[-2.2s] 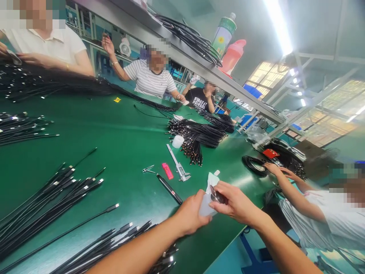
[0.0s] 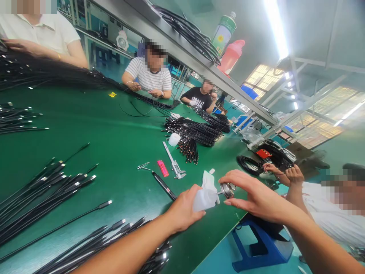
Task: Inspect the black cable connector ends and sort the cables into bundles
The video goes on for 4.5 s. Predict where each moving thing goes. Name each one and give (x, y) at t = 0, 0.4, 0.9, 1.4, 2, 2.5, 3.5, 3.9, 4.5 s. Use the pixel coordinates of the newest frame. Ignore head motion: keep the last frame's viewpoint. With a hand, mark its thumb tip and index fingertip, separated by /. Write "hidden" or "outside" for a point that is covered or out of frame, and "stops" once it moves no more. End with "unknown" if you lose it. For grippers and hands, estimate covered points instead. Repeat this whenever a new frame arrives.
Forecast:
metal pump cap with flip lid: (228, 190) (239, 191) (236, 192) (233, 183) (225, 185) (209, 195) (216, 195) (215, 195) (219, 197)
right hand: (226, 201)/(219, 186) (239, 203)/(228, 184) (237, 204)/(224, 183) (233, 190)/(229, 178) (224, 194)/(220, 177) (206, 205)/(203, 189) (214, 203)/(208, 195) (211, 203)/(209, 195) (224, 204)/(210, 192)

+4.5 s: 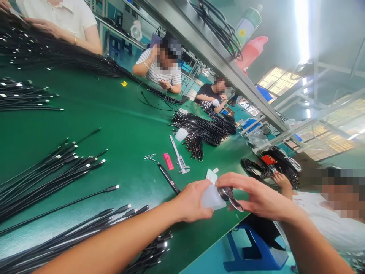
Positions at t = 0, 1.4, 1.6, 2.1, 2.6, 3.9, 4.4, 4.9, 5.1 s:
translucent plastic dispenser bottle: (211, 198) (213, 206) (213, 207) (213, 198) (212, 198) (211, 191) (212, 193) stops
metal pump cap with flip lid: (226, 194) (232, 196) (232, 197) (229, 190) (229, 192) (226, 184) (227, 187) stops
left hand: (211, 215)/(213, 197) (213, 224)/(217, 201) (211, 225)/(216, 203) (213, 217)/(214, 196) (212, 216)/(214, 197) (211, 205)/(210, 192) (214, 211)/(212, 194) (214, 212)/(212, 195) (211, 211)/(211, 195)
right hand: (230, 201)/(217, 188) (237, 204)/(223, 186) (238, 206)/(223, 188) (228, 203)/(222, 165) (224, 199)/(223, 192) (232, 190)/(219, 172) (227, 198)/(222, 185) (227, 197)/(222, 187) (224, 197)/(222, 188)

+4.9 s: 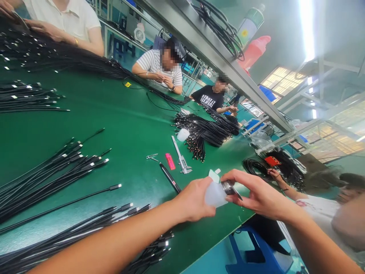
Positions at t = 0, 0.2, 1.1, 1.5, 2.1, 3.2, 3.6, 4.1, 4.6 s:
translucent plastic dispenser bottle: (214, 195) (213, 195) (214, 194) (216, 198) (215, 195) (212, 191) (216, 203) (215, 204) (211, 188)
metal pump cap with flip lid: (229, 188) (228, 189) (229, 186) (231, 190) (230, 185) (227, 182) (231, 190) (232, 194) (224, 178)
left hand: (215, 212)/(214, 195) (212, 211)/(213, 195) (215, 210)/(214, 194) (217, 217)/(216, 197) (215, 211)/(213, 195) (210, 203)/(213, 190) (218, 219)/(217, 198) (217, 222)/(216, 200) (211, 200)/(211, 188)
right hand: (228, 197)/(223, 187) (226, 196)/(223, 188) (226, 198)/(225, 186) (232, 202)/(226, 190) (221, 189)/(232, 192) (217, 182)/(227, 188) (236, 204)/(227, 176) (230, 203)/(223, 194) (221, 181)/(227, 170)

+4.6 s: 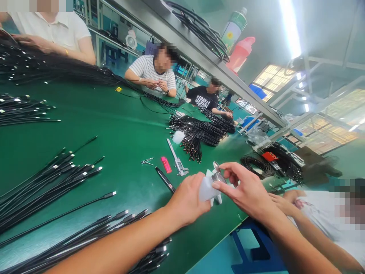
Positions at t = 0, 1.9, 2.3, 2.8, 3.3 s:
translucent plastic dispenser bottle: (207, 190) hidden (214, 203) (209, 193) (206, 186)
metal pump cap with flip lid: (218, 178) hidden (233, 194) (224, 184) (219, 177)

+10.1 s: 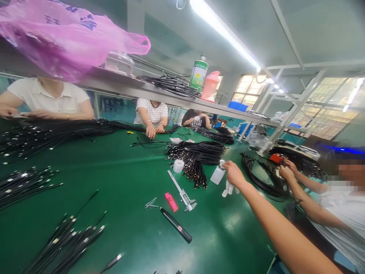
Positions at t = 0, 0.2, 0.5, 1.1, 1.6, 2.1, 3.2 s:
translucent plastic dispenser bottle: (218, 174) (218, 176) (220, 178) (219, 182) stops
white glove with green cuff: (230, 187) (230, 187) (230, 187) (190, 220) (166, 244) (165, 250) outside
single black cable: (105, 269) (105, 269) (105, 269) (105, 269) outside outside outside
right hand: (229, 172)/(221, 167) (230, 175)/(222, 170) (229, 176)/(222, 172) (172, 200)/(167, 192) (153, 210)/(161, 217) (151, 218)/(158, 223) outside

